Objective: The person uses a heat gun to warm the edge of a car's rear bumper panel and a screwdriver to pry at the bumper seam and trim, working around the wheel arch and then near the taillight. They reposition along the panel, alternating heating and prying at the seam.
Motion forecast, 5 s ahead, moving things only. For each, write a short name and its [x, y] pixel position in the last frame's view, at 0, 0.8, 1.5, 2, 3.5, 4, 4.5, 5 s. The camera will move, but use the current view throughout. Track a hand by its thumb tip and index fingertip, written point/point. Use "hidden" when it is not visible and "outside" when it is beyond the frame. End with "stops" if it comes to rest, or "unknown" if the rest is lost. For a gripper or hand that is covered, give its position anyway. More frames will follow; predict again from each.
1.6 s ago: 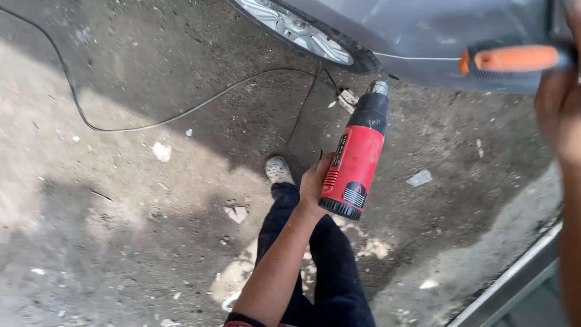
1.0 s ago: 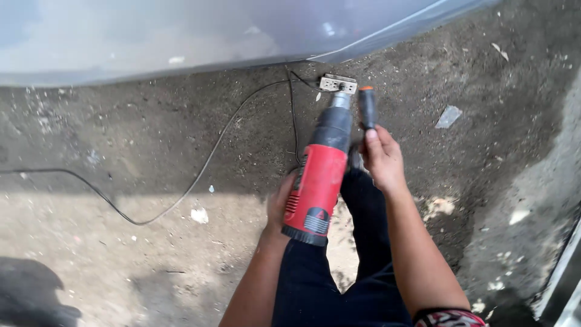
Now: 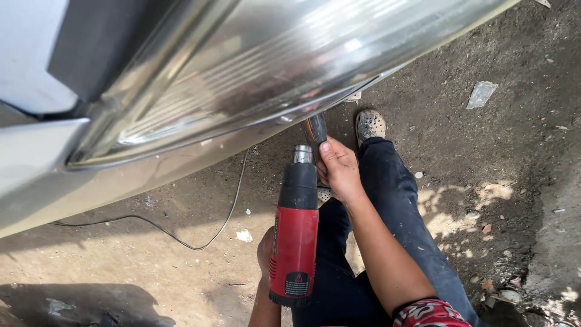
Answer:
red heat gun: [296, 229] [288, 231] [284, 221] [291, 231] [274, 221] [269, 225] [272, 244] [329, 205]
black and orange screwdriver: [319, 133] [319, 136] [320, 138] [314, 139] [307, 134] [307, 139] [305, 135] [303, 130]
left hand: [287, 231]/[280, 220] [268, 230]/[274, 225] [263, 227]/[275, 224] [291, 242]/[279, 228] [228, 295]/[217, 281] [224, 290]/[213, 273] [272, 250]/[262, 236] [327, 228]/[316, 212]
right hand: [324, 144]/[311, 134] [322, 145]/[319, 154] [318, 142]/[313, 132] [315, 144]/[310, 135] [309, 144]/[303, 139] [307, 142]/[299, 134] [308, 147]/[303, 147] [304, 147]/[297, 151]

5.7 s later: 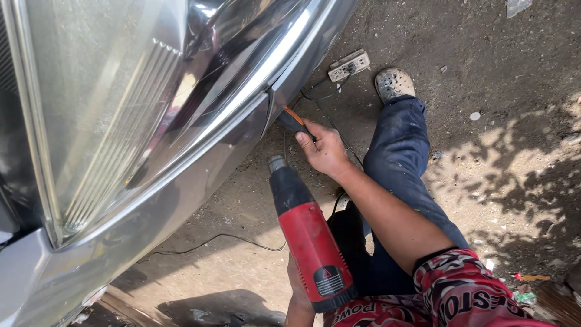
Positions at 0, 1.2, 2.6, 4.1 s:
red heat gun: [309, 232] [304, 229] [307, 211] [310, 214]
black and orange screwdriver: [300, 127] [291, 132] [347, 159] [319, 143]
left hand: [302, 251]/[309, 236] [322, 246]/[305, 227] [328, 248]/[308, 222] [323, 244]/[313, 222]
right hand: [298, 134]/[302, 121] [294, 141]/[289, 135] [356, 160]/[345, 152] [323, 158]/[324, 136]

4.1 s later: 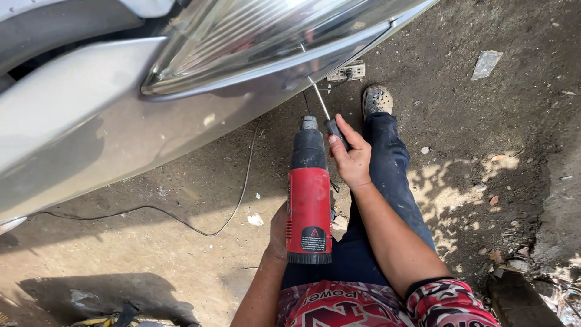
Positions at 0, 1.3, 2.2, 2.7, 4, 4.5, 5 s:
red heat gun: [309, 191] [314, 190] [326, 176] [341, 156] [378, 152] [331, 196] [340, 183]
black and orange screwdriver: [330, 123] [326, 124] [317, 93] [305, 99] [317, 124] stops
left hand: [317, 223]/[310, 199] [317, 221]/[307, 199] [330, 211]/[316, 187] [352, 202]/[332, 168] [379, 198]/[366, 165] [342, 242]/[323, 213] [347, 228]/[330, 200]
right hand: [331, 138]/[337, 117] [328, 137]/[333, 118] [329, 139]/[336, 118] [329, 138]/[321, 135] [317, 138]/[324, 121] stops

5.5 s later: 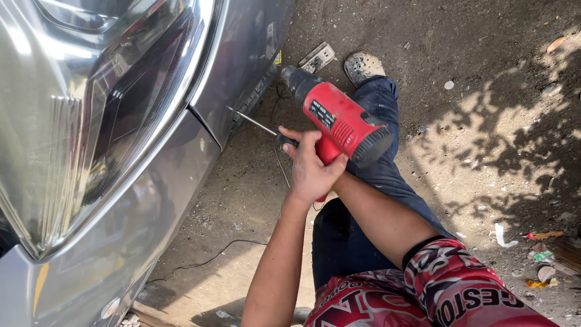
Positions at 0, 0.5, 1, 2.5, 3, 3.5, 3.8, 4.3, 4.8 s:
red heat gun: [336, 115] [327, 184] [318, 200] [315, 182] [313, 140] [311, 179] [308, 200] [312, 188] [306, 183]
black and orange screwdriver: [280, 137] [281, 126] [284, 131] [259, 128] [270, 143] [268, 127] [278, 135] [291, 128] [284, 129]
left hand: [344, 158]/[321, 134] [341, 227]/[317, 202] [335, 240]/[310, 218] [334, 221]/[309, 201] [328, 178]/[301, 158] [334, 218]/[304, 198] [332, 236]/[304, 218] [336, 224]/[308, 205] [334, 220]/[303, 200]
right hand: [319, 132]/[300, 125] [293, 144]/[289, 123] [289, 142]/[286, 124] [283, 158]/[276, 131] [284, 154]/[279, 131] [283, 148]/[279, 129] [283, 146]/[280, 128] [295, 141]/[292, 123] [286, 142]/[285, 124]

